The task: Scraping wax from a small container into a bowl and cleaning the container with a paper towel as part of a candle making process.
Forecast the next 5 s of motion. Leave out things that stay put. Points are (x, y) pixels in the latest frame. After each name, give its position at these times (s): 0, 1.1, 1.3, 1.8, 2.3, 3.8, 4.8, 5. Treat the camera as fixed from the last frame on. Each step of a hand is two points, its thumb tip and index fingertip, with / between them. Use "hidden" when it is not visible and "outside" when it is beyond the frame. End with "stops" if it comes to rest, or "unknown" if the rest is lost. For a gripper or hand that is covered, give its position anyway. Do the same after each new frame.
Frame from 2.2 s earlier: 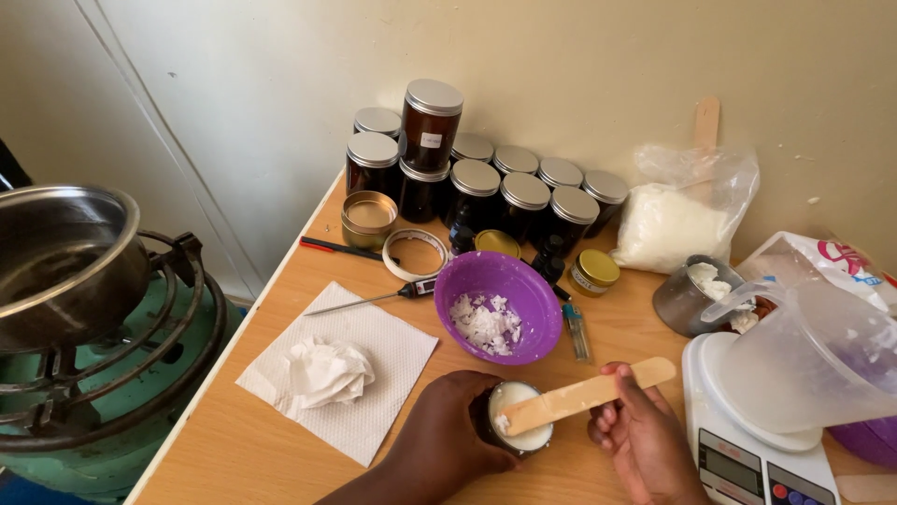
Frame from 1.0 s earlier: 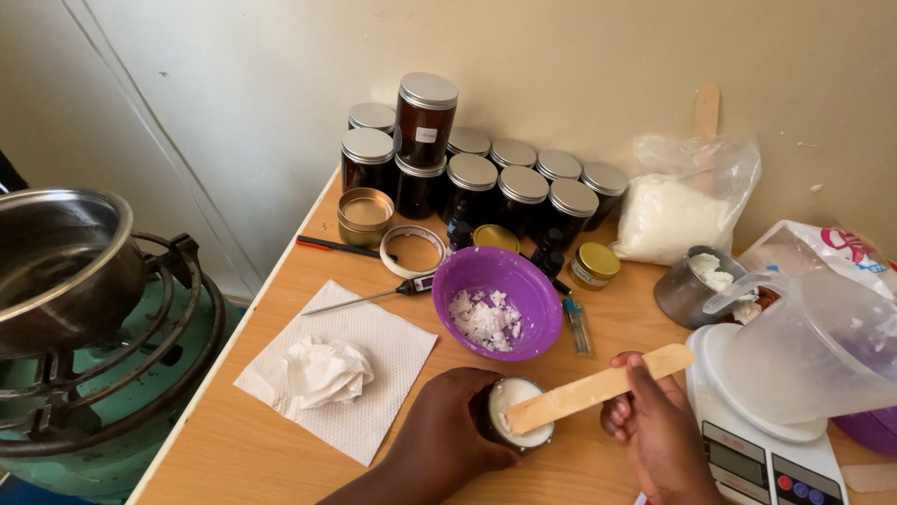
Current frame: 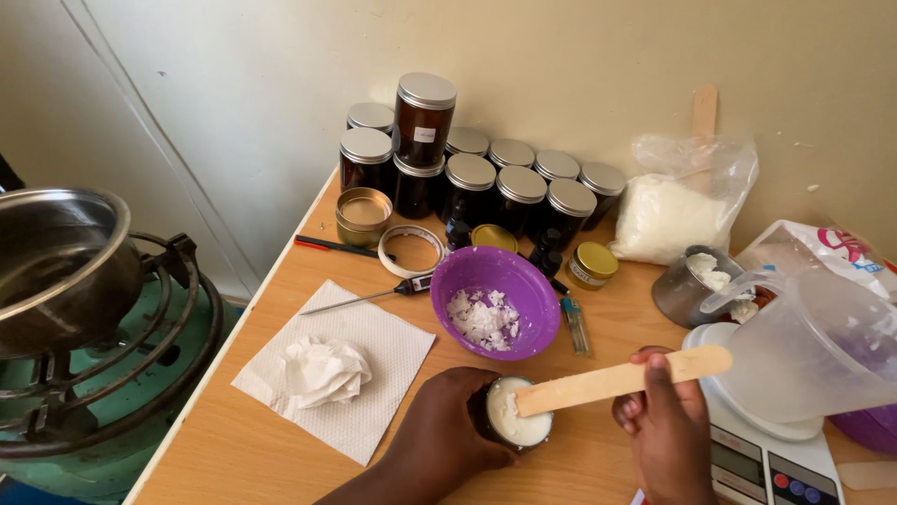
wide wooden craft stick: (622, 380) (628, 379) (612, 377) (629, 378) (667, 394) (625, 381) (643, 381) (628, 376)
left hand: (518, 467)/(515, 399) (519, 462)/(513, 390) (516, 462)/(514, 394) (507, 462)/(511, 376) (523, 454)/(521, 390) (518, 466)/(521, 378) (522, 478)/(521, 405) (521, 479)/(522, 412)
right hand: (659, 359)/(637, 366) (669, 364)/(645, 367) (653, 361)/(631, 362) (675, 355)/(646, 361) (698, 380)/(667, 383) (665, 359)/(640, 366) (676, 361)/(647, 371) (666, 356)/(636, 364)

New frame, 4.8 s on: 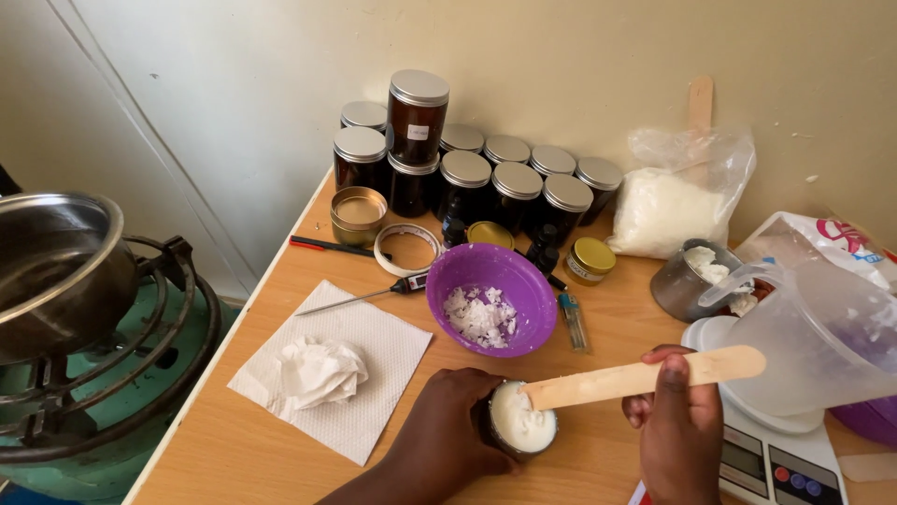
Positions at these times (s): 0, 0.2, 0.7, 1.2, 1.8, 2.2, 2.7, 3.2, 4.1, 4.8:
wide wooden craft stick: (643, 379) (628, 374) (608, 373) (639, 372) (614, 370) (649, 374) (608, 372) (661, 385) (667, 392) (675, 394)
left hand: (522, 478)/(520, 405) (521, 479)/(521, 412) (519, 482)/(521, 400) (521, 482)/(519, 412) (515, 483)/(522, 406) (520, 482)/(512, 425) (516, 483)/(526, 398) (518, 481)/(521, 401) (530, 490)/(512, 384) (523, 454)/(522, 404)
right hand: (676, 358)/(646, 368) (666, 353)/(636, 361) (647, 351)/(623, 358) (671, 351)/(642, 358) (650, 349)/(624, 354) (679, 353)/(647, 361) (641, 349)/(614, 358) (691, 369)/(659, 373) (704, 378)/(669, 382) (696, 379)/(661, 381)

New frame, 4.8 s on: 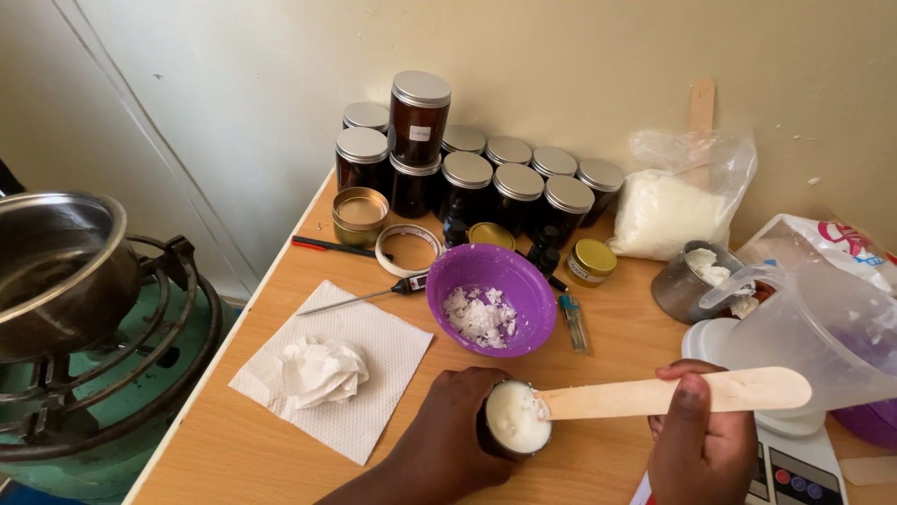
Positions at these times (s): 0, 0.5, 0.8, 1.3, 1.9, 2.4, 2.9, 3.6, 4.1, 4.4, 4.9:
wide wooden craft stick: (674, 396) (629, 374) (606, 371) (652, 386) (639, 378) (636, 379) (663, 386) (629, 373) (652, 379) (663, 391) (622, 369)
left hand: (523, 455)/(522, 405) (516, 475)/(523, 411) (515, 479)/(523, 400) (516, 463)/(504, 375) (515, 473)/(528, 396) (513, 462)/(521, 406) (518, 476)/(521, 387) (507, 472)/(517, 364) (510, 475)/(514, 380) (520, 486)/(510, 390) (516, 484)/(519, 397)
right hand: (695, 380)/(660, 383) (659, 352)/(630, 362) (636, 351)/(610, 359) (682, 366)/(649, 372) (667, 358)/(644, 364) (665, 359)/(635, 367) (689, 369)/(657, 373) (663, 359)/(631, 365) (691, 367)/(646, 368) (682, 376)/(650, 376) (647, 351)/(617, 359)

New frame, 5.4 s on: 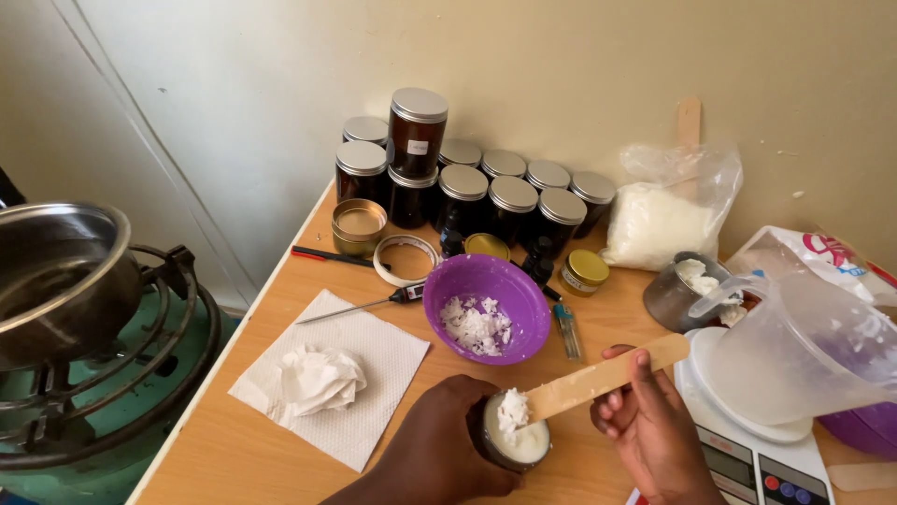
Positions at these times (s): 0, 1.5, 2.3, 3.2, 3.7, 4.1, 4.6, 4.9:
wide wooden craft stick: (605, 376) (637, 379) (617, 388) (641, 390) (599, 385) (649, 385) (645, 391) (619, 391)
left hand: (521, 480)/(510, 409) (510, 465)/(517, 396) (532, 458)/(522, 418) (517, 462)/(522, 401) (507, 472)/(523, 403) (509, 458)/(518, 400) (525, 445)/(529, 393) (525, 445)/(524, 393)
right hand: (644, 352)/(609, 356) (699, 363)/(656, 361) (661, 355)/(630, 373) (681, 368)/(646, 379) (640, 359)/(609, 371) (693, 361)/(654, 374) (682, 358)/(645, 378) (657, 359)/(624, 377)

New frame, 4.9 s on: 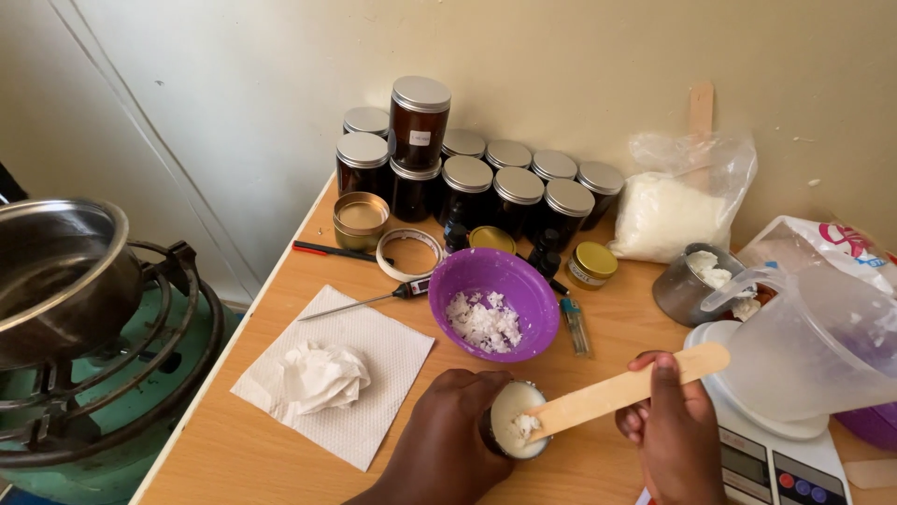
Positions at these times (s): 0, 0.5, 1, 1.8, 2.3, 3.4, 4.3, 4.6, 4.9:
wide wooden craft stick: (628, 389) (599, 389) (614, 361) (604, 380) (606, 398) (633, 401) (629, 404) (640, 399) (651, 400)
small round container of white wax: (517, 419) (513, 413) (504, 401) (506, 410) (527, 456) (521, 447) (521, 447) (521, 447) (525, 440)
left hand: (532, 446)/(530, 392) (511, 456)/(520, 392) (506, 443)/(508, 384) (512, 448)/(525, 394) (502, 497)/(537, 410) (469, 354)/(478, 346) (471, 341)/(469, 297) (518, 488)/(493, 395) (508, 488)/(509, 408)
right hand: (667, 356)/(633, 374) (635, 362)/(612, 369) (644, 374)/(619, 350) (660, 357)/(617, 363) (657, 354)/(622, 372) (689, 359)/(641, 380) (680, 362)/(637, 383) (705, 364)/(655, 378) (717, 369)/(666, 381)

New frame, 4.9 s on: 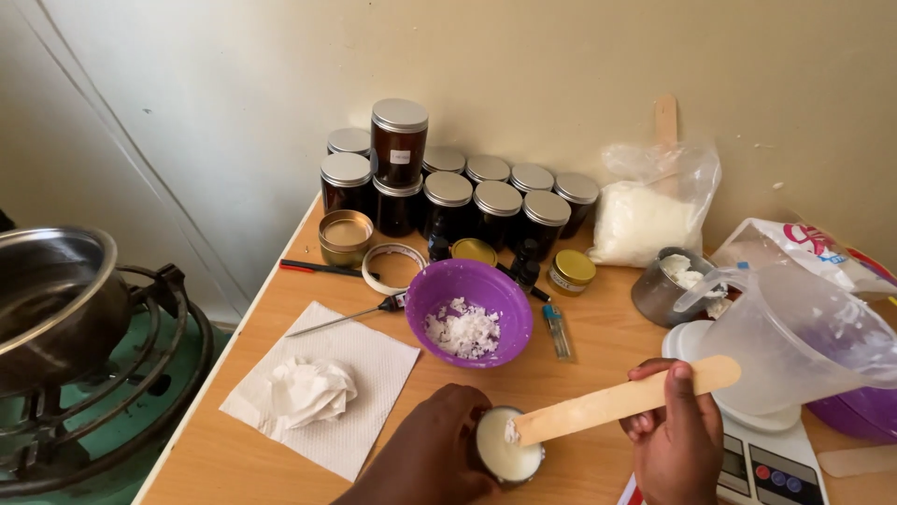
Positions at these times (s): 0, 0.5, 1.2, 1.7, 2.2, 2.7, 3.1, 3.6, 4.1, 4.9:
wide wooden craft stick: (626, 400) (625, 411) (643, 403) (614, 387) (577, 393) (606, 399) (634, 394) (615, 388) (572, 389) (618, 389)
left hand: (493, 493)/(492, 415) (490, 481)/(493, 386) (506, 491)/(508, 410) (504, 498)/(511, 423) (501, 496)/(512, 430) (503, 492)/(501, 397) (504, 483)/(503, 407) (506, 495)/(511, 412) (507, 500)/(511, 415) (500, 484)/(494, 391)
right hand: (685, 366)/(639, 381) (674, 404)/(622, 397) (686, 379)/(642, 389) (658, 354)/(621, 374) (624, 351)/(592, 370) (646, 359)/(616, 376) (675, 358)/(645, 370) (657, 357)/(626, 374) (611, 350)/(587, 366) (657, 369)/(630, 364)

